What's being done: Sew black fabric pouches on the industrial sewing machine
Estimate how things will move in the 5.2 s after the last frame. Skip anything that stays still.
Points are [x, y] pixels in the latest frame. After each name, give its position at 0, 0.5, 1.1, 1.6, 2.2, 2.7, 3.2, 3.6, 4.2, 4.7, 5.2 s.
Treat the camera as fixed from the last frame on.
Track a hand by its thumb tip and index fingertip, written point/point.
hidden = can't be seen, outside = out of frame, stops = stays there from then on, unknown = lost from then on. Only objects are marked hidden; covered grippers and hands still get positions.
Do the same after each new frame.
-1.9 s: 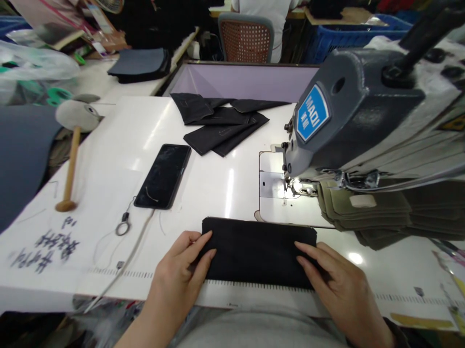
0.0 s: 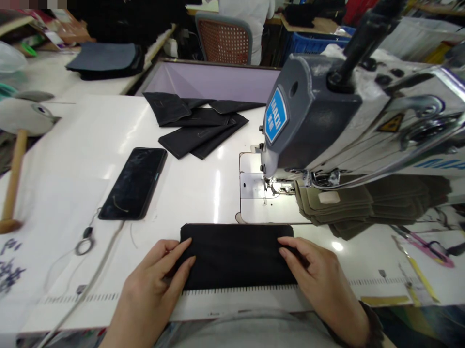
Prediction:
black rectangular fabric pouch: [237, 256] [239, 256] [240, 260] [240, 259] [236, 262] [239, 257] [241, 248] [242, 254] [242, 201] [252, 186] [254, 185]
left hand: [192, 259]/[194, 242] [190, 253]/[196, 244] [190, 258]/[195, 243] [190, 254]/[196, 242] [193, 256]/[202, 242] [247, 267]/[246, 238] [244, 264]/[237, 225] [213, 261]/[212, 234] [241, 205]/[247, 195] [265, 206]/[259, 186] [266, 205]/[261, 185]
right hand: [287, 249]/[279, 243] [288, 250]/[279, 243] [291, 255]/[282, 244] [290, 255]/[284, 244] [263, 273]/[252, 248] [245, 278]/[239, 253] [246, 273]/[238, 242] [245, 275]/[237, 244] [282, 245]/[266, 244] [282, 225]/[273, 221] [281, 225]/[273, 220]

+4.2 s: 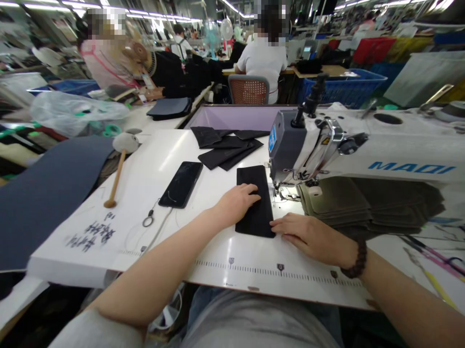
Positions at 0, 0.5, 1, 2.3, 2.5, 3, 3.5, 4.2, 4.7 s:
black rectangular fabric pouch: [254, 200] [263, 190] stops
left hand: [254, 205]/[259, 198] [273, 207]/[269, 192] [274, 206]/[271, 190] [270, 214]/[271, 217] [270, 203]/[272, 208] [277, 211]/[279, 217] [273, 214]/[275, 219] [273, 216]/[274, 219] [272, 218]/[273, 219]
right hand: [284, 233]/[272, 233] [285, 219]/[279, 219] [284, 218]/[280, 219] [285, 228]/[279, 224] [280, 228]/[275, 217] [279, 231]/[277, 222] [279, 231]/[279, 224] stops

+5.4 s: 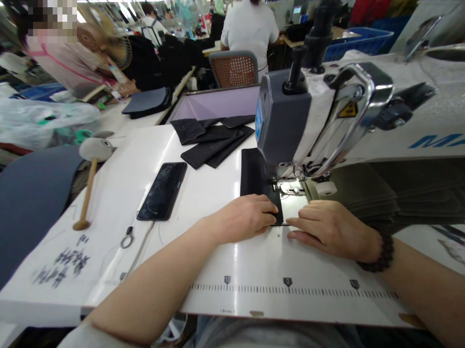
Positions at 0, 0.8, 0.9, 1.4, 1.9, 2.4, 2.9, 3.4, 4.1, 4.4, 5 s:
left hand: [273, 225]/[273, 226] [271, 223]/[275, 222] [271, 222]/[275, 222] [271, 220]/[275, 220] [269, 220]/[275, 220] [271, 220]/[276, 220] [271, 213]/[275, 215] [268, 207]/[273, 212] [273, 210]/[277, 208] [274, 215]/[274, 215] [279, 219]/[281, 216]
right hand: [290, 234]/[288, 227] [285, 233]/[281, 221] [285, 232]/[280, 221] [284, 230]/[281, 219] [286, 231]/[282, 220] [284, 230]/[281, 220] [287, 232]/[284, 223] [288, 231]/[283, 220] [283, 231]/[286, 220] [284, 232]/[287, 221] [286, 233]/[289, 224]

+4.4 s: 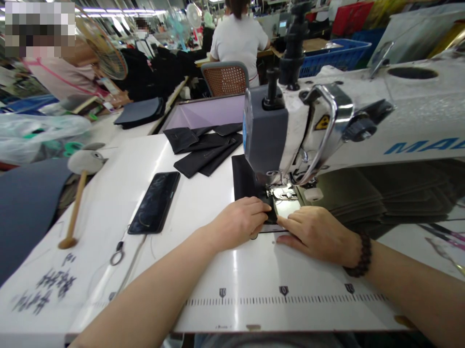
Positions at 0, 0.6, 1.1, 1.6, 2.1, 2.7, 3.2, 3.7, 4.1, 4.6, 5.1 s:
black rectangular fabric pouch: [251, 189] [252, 190] [252, 190] [252, 190] [251, 187] [250, 180] [248, 172] [247, 170] [247, 170] [245, 170] [230, 222]
left hand: [267, 222]/[268, 222] [272, 226]/[275, 222] [273, 227]/[276, 224] [274, 230]/[274, 227] [271, 228]/[270, 227] [267, 218]/[269, 218] [261, 206]/[266, 206] [262, 202]/[265, 202] [264, 204]/[265, 203] [262, 208]/[257, 190] [271, 240]/[269, 232]
right hand: [279, 239]/[281, 227] [280, 239]/[283, 230] [282, 241]/[283, 230] [286, 238]/[283, 226] [280, 239]/[278, 224] [278, 230]/[275, 214] [276, 223]/[273, 205] [276, 224]/[273, 204] [274, 222]/[273, 205] [276, 223]/[275, 208] [281, 237]/[280, 227]

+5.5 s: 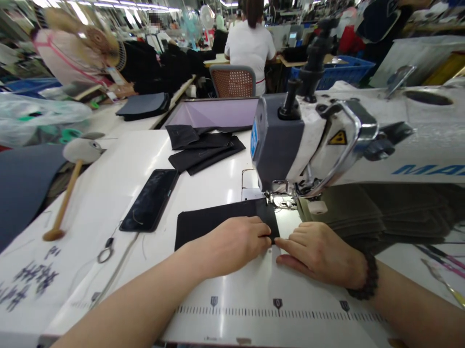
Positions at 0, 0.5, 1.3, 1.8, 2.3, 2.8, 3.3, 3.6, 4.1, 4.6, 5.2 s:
black rectangular fabric pouch: [227, 223] [227, 212] [227, 190] [228, 186] [227, 257] [238, 245] [253, 203] [253, 199] [245, 195] [253, 192] [253, 192]
left hand: [267, 248]/[268, 248] [262, 235]/[263, 234] [258, 209]/[264, 203] [248, 201]/[256, 193] [214, 283]/[247, 260] [220, 241]/[228, 220] [267, 228]/[266, 209] [266, 222]/[265, 204] [262, 217]/[258, 200] [265, 215]/[265, 197] [264, 213]/[265, 197]
right hand: [279, 256]/[278, 245] [275, 246]/[273, 231] [275, 231]/[271, 213] [276, 226]/[275, 219] [287, 221]/[294, 230] [284, 229]/[285, 233] [283, 234]/[277, 230] [280, 230]/[275, 225] [277, 225]/[271, 222] [289, 222]/[277, 219] [284, 225]/[273, 219]

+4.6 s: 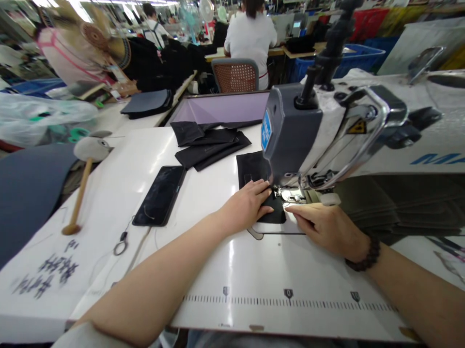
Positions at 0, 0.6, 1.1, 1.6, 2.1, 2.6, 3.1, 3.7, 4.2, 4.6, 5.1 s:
left hand: [273, 209]/[272, 191] [272, 207]/[272, 191] [272, 209]/[273, 192] [272, 209]/[272, 192] [272, 210]/[272, 193] [272, 217]/[273, 208] [265, 226]/[271, 217] [254, 220]/[273, 212] [264, 206]/[269, 210] [265, 208]/[270, 206] [275, 218]/[280, 217]
right hand: [298, 215]/[285, 213] [293, 218]/[281, 213] [293, 220]/[281, 215] [293, 220]/[281, 216] [292, 220]/[282, 217] [297, 221]/[285, 220] [298, 231]/[286, 231] [295, 233]/[283, 233] [289, 234]/[276, 222] [288, 228]/[287, 222] [288, 228]/[288, 223]

